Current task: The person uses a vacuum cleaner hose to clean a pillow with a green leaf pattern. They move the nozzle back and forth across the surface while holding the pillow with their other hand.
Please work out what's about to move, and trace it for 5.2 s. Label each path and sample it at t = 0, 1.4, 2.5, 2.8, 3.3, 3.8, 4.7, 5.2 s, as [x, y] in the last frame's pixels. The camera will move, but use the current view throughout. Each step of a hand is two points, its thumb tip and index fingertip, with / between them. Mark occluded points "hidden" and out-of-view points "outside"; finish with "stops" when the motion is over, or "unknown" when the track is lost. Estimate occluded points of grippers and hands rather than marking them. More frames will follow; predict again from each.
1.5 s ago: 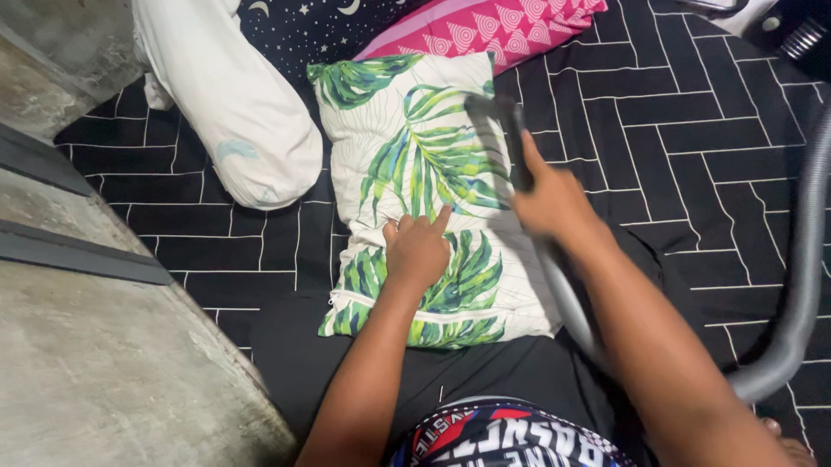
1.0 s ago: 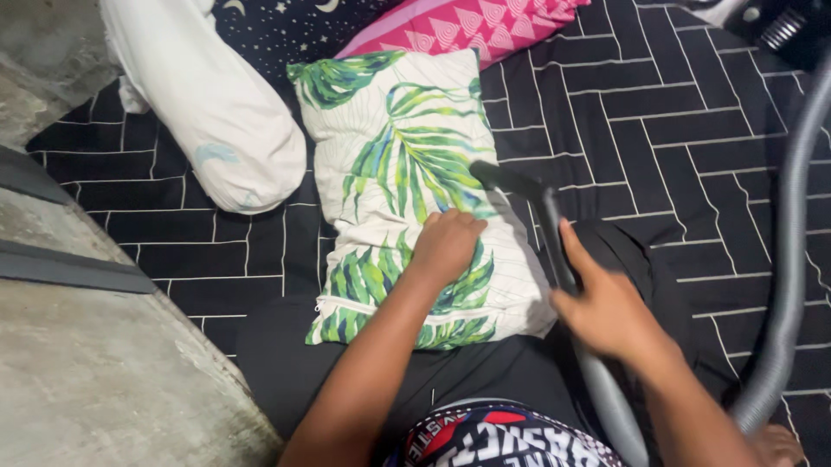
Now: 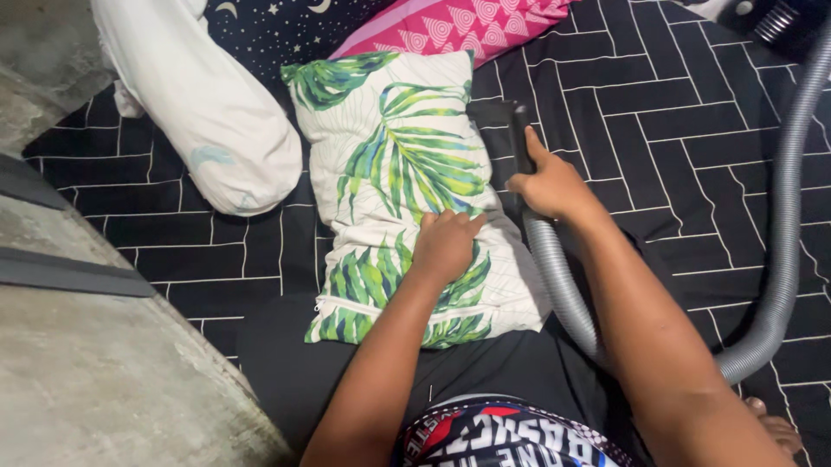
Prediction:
grey vacuum hose with black nozzle: [536, 218] [492, 214] [524, 297] [502, 275] [517, 323] [427, 228] [365, 313] [345, 358]
left hand: [464, 237]/[483, 217] [461, 260]/[469, 245] [416, 231]/[419, 226] [417, 236]/[420, 232] [417, 235]/[416, 234] [402, 225]/[400, 216] [382, 264]/[344, 203] [361, 313]/[341, 240]
right hand: [512, 189]/[534, 126] [465, 170]/[472, 99] [492, 256]/[490, 179] [463, 230]/[460, 152] [473, 279]/[461, 197] [383, 180]/[385, 110] [425, 188]/[425, 151] [424, 188]/[425, 150]

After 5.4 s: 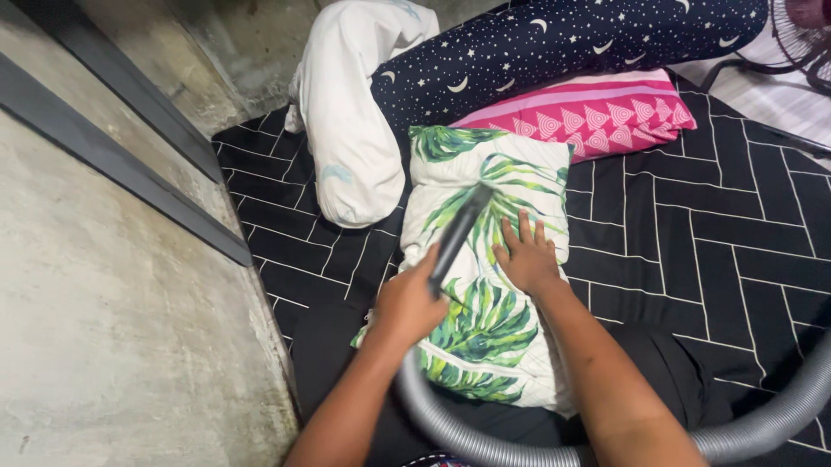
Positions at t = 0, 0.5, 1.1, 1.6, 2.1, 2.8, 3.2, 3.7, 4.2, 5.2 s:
grey vacuum hose with black nozzle: [408, 337] [390, 358] [406, 335] [448, 306] [457, 308] [460, 306] [424, 329] [470, 296] [448, 316] [456, 299]
left hand: [441, 297]/[434, 236] [420, 327]/[432, 261] [431, 310]/[448, 246] [478, 273]/[482, 215] [486, 270]/[493, 216] [492, 273]/[504, 221] [453, 308]/[472, 247] [512, 267]/[521, 218] [487, 292]/[504, 240] [489, 265]/[497, 215]
right hand: [494, 247]/[505, 217] [496, 248]/[513, 216] [498, 249]/[525, 217] [502, 247]/[531, 219] [502, 249]/[533, 220] [509, 251]/[532, 219] [512, 246]/[548, 222] [516, 246]/[557, 222] [507, 245]/[551, 233] [510, 250]/[554, 225]

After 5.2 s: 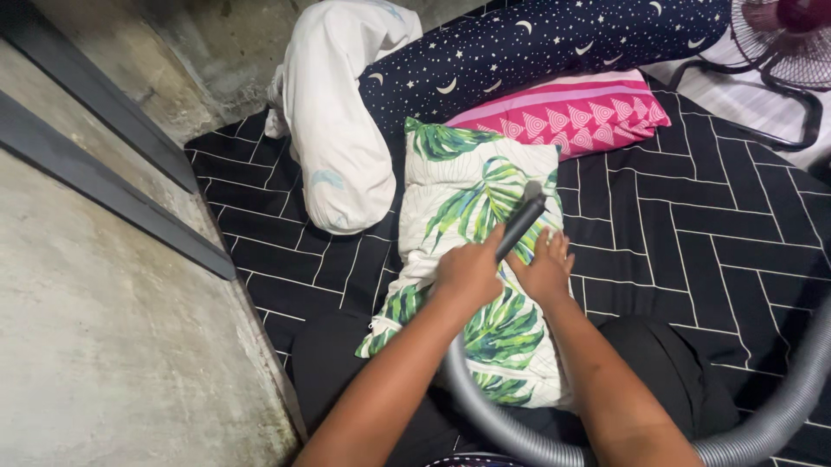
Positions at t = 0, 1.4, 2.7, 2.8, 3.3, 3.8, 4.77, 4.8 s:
grey vacuum hose with black nozzle: [460, 309] [448, 313] [469, 286] [488, 278] [560, 382] [523, 275] [547, 364] [553, 373]
left hand: [492, 273]/[498, 222] [473, 274]/[473, 217] [494, 232]/[468, 192] [497, 226]/[481, 206] [457, 267]/[457, 262] [458, 276]/[456, 274] stops
right hand: [507, 255]/[549, 229] [503, 254]/[512, 228] [506, 236]/[510, 224] [509, 225]/[514, 211] [532, 337]/[554, 271] [493, 238]/[514, 183] [509, 315]/[515, 247] [513, 328]/[519, 256]

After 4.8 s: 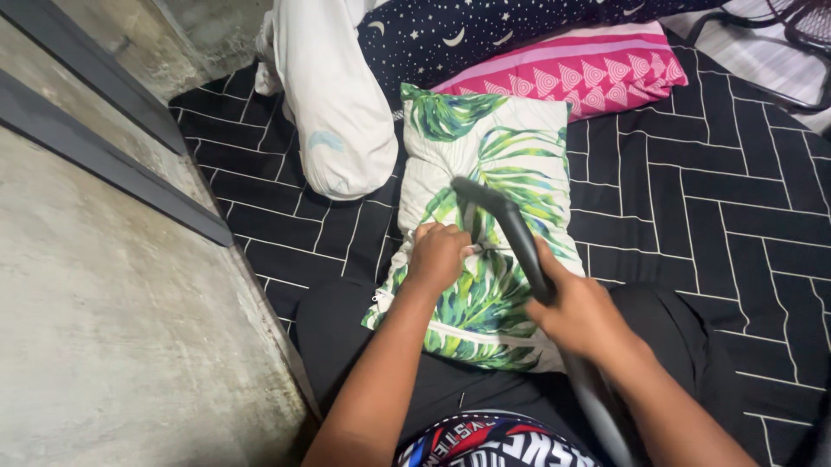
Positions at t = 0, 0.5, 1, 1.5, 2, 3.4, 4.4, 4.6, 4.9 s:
white pillow with green leaf pattern: [480, 228] [483, 234] [484, 235] [484, 232] [487, 236] [486, 233] [492, 241] stops
grey vacuum hose with black nozzle: [574, 348] [532, 274] [533, 273] [580, 356] [563, 327] [592, 353] [588, 356] [548, 292] [620, 379]
left hand: [473, 250]/[468, 248] [469, 246]/[467, 245] [469, 255]/[468, 254] [460, 253]/[469, 251] [469, 251]/[467, 251] [464, 244]/[433, 216] [473, 248]/[439, 194] [470, 245]/[457, 199] [476, 232]/[470, 220]
right hand: [534, 302]/[540, 229] [501, 234]/[511, 173] [500, 232]/[507, 172] [534, 319]/[537, 247] [522, 288]/[522, 221] [543, 310]/[539, 235] [547, 307]/[548, 234] [515, 248]/[520, 185] [574, 326]/[578, 256]

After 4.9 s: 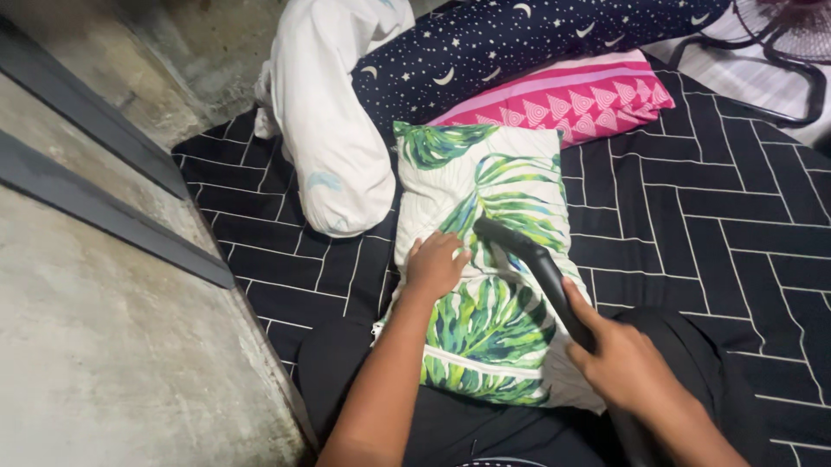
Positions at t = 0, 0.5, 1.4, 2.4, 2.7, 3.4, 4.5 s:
grey vacuum hose with black nozzle: [619, 402] [582, 346] [613, 436] [584, 327] [616, 397] [623, 401] [584, 286]
left hand: [470, 255]/[463, 243] [473, 249]/[471, 240] [484, 248]/[470, 238] [485, 258]/[503, 244] [497, 237]/[494, 230] [501, 251]/[498, 205] [496, 223]/[501, 201]
right hand: [570, 348]/[569, 276] [549, 292]/[563, 227] [572, 367]/[579, 291] [555, 276]/[565, 217] [581, 336]/[588, 267] [593, 342]/[602, 273] [564, 238]/[589, 187]

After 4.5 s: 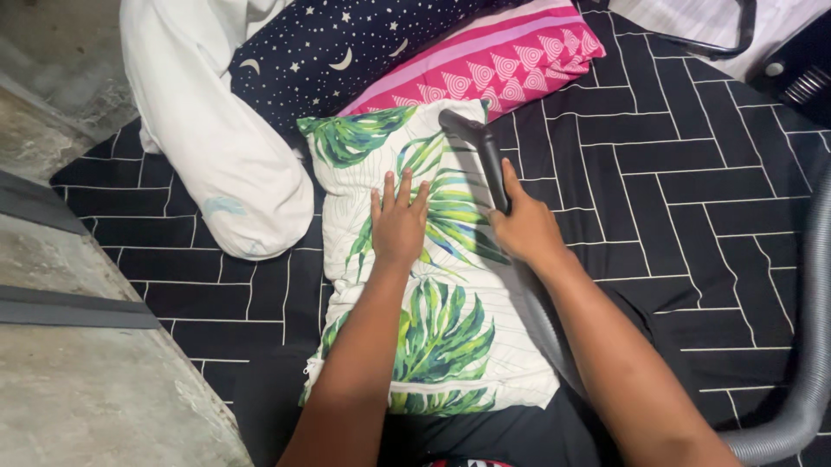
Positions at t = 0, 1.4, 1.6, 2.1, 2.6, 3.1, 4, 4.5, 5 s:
white pillow with green leaf pattern: [418, 259] [418, 258] [419, 259] [419, 257] [417, 261] [419, 256] [418, 255] [427, 262] [384, 149]
grey vacuum hose with black nozzle: [519, 265] [517, 270] [559, 362] [524, 320] [525, 304] [583, 391] [535, 307] [577, 306] [590, 335]
left hand: [426, 208]/[427, 183] [424, 211]/[423, 188] [424, 210]/[424, 189] [419, 206]/[412, 184] [421, 211]/[415, 187] [424, 212]/[425, 186] [426, 215]/[426, 186] [431, 183]/[430, 184] [370, 60]/[353, 53]
right hand: [491, 218]/[509, 158] [489, 224]/[506, 159] [525, 307]/[533, 238] [492, 268]/[500, 204] [499, 249]/[514, 189] [549, 330]/[573, 264] [515, 254]/[538, 195] [558, 243]/[593, 187] [576, 265]/[620, 193]

